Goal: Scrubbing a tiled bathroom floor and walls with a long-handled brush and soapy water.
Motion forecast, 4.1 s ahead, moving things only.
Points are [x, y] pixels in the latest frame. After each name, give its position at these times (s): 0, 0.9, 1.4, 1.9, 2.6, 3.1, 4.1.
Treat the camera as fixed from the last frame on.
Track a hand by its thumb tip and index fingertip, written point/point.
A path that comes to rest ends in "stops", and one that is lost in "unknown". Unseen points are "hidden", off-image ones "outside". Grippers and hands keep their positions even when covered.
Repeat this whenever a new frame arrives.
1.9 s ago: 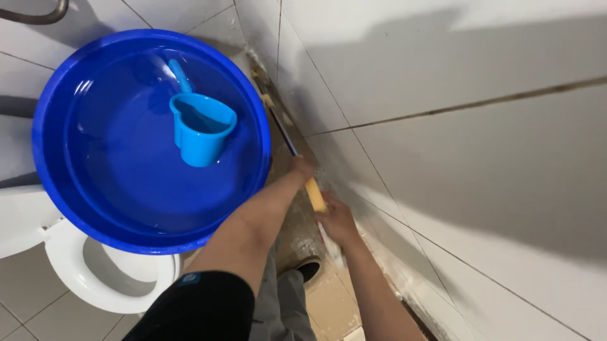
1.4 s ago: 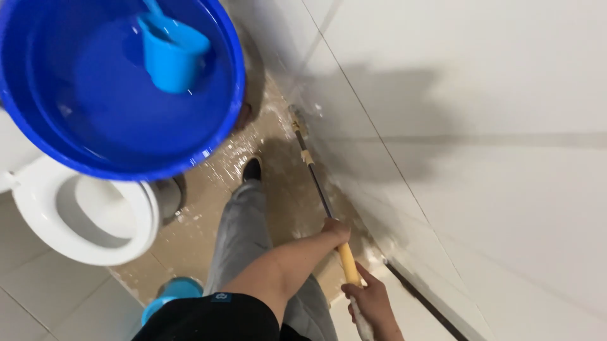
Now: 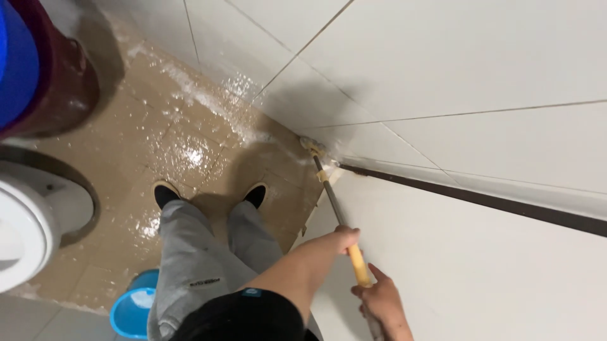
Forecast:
long-handled yellow scrub brush: [340, 218] [233, 80] [298, 147] [326, 148] [322, 153] [397, 188] [168, 42]
left hand: [359, 230]/[354, 234] [260, 102]/[263, 108] [319, 159]/[318, 166] [333, 160]/[329, 165] [346, 163]/[345, 168] [414, 206]/[413, 212] [223, 64]/[223, 79]
right hand: [355, 287]/[363, 266] [238, 140]/[248, 149] [295, 187]/[299, 196] [312, 190]/[311, 198] [360, 217]/[352, 212] [413, 296]/[412, 265] [226, 139]/[226, 136]

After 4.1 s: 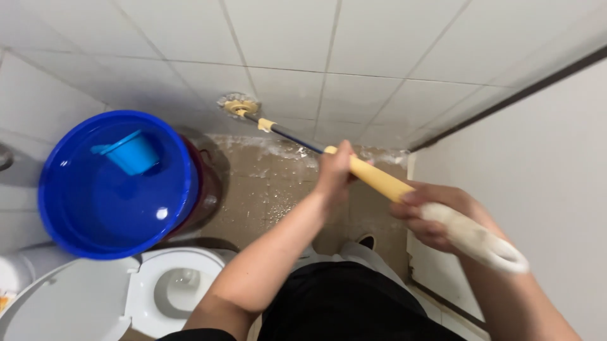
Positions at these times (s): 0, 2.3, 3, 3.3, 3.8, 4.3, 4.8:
long-handled yellow scrub brush: [322, 152] [402, 194] [197, 142] [165, 122] [254, 131] [363, 168] [277, 147]
left hand: [349, 147]/[353, 157] [442, 204]/[445, 215] [236, 129]/[244, 138] [200, 112]/[205, 120] [283, 119]/[287, 132] [393, 164]/[373, 175] [303, 142]/[306, 150]

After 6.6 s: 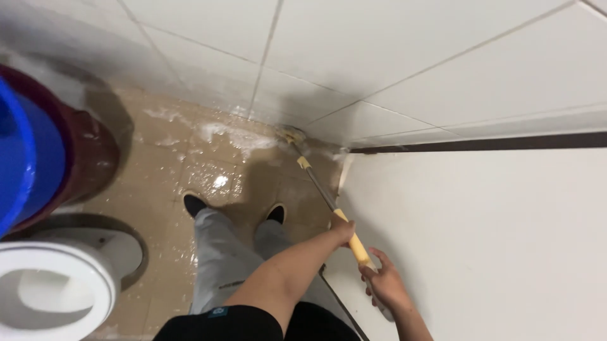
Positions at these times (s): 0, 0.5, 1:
long-handled yellow scrub brush: [333, 206] [360, 231] [336, 205]
left hand: [354, 221]/[341, 217] [378, 257]/[360, 239] [312, 199]/[306, 190]
right hand: [360, 266]/[370, 248] [387, 299]/[379, 294] [364, 265]/[363, 240]

